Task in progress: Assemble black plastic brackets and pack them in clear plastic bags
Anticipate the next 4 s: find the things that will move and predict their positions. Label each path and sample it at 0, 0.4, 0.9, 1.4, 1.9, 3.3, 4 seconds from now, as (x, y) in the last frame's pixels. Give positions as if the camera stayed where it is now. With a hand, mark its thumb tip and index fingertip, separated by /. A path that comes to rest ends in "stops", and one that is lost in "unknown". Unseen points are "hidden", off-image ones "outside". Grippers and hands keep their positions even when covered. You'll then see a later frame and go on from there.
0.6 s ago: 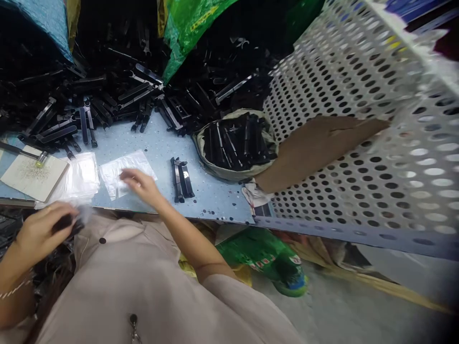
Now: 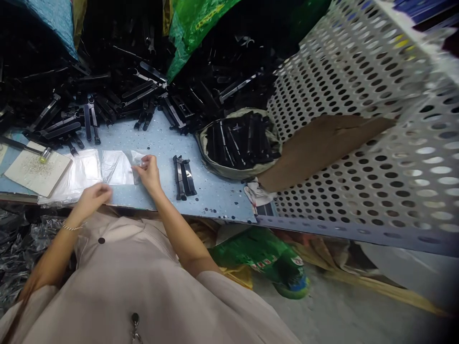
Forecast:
bunch of black plastic brackets: (184, 178) (184, 178) (184, 178) (184, 178) (184, 178) (159, 169) (170, 170)
clear plastic bag: (118, 167) (123, 156) (137, 158) (145, 165) (156, 169) (133, 178) (151, 162)
clear plastic bag: (139, 161) (142, 164) hidden hidden hidden hidden (270, 198)
left hand: (110, 192)/(109, 192) (135, 165)/(132, 170) (131, 160)/(128, 163) (140, 163)/(137, 165) (142, 164)/(140, 160) (124, 171)/(127, 159) (141, 159)/(139, 161)
right hand: (134, 166)/(142, 160) (140, 168)/(147, 159) (142, 166)/(150, 158) (144, 169)/(151, 161) (164, 170)/(169, 163) (155, 176)/(149, 170) (163, 181)/(159, 177)

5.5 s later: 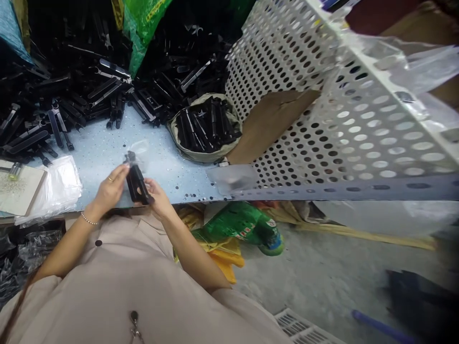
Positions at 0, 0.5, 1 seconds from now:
bunch of black plastic brackets: (137, 182) (118, 192) hidden
clear plastic bag: (140, 158) (125, 182) hidden
clear plastic bag: (233, 178) (233, 178) (141, 172)
left hand: (123, 184)/(131, 170) (118, 196)/(126, 184) (12, 255)/(14, 250)
right hand: (139, 187)/(142, 179) (164, 178)/(164, 175) (156, 171)/(154, 168)

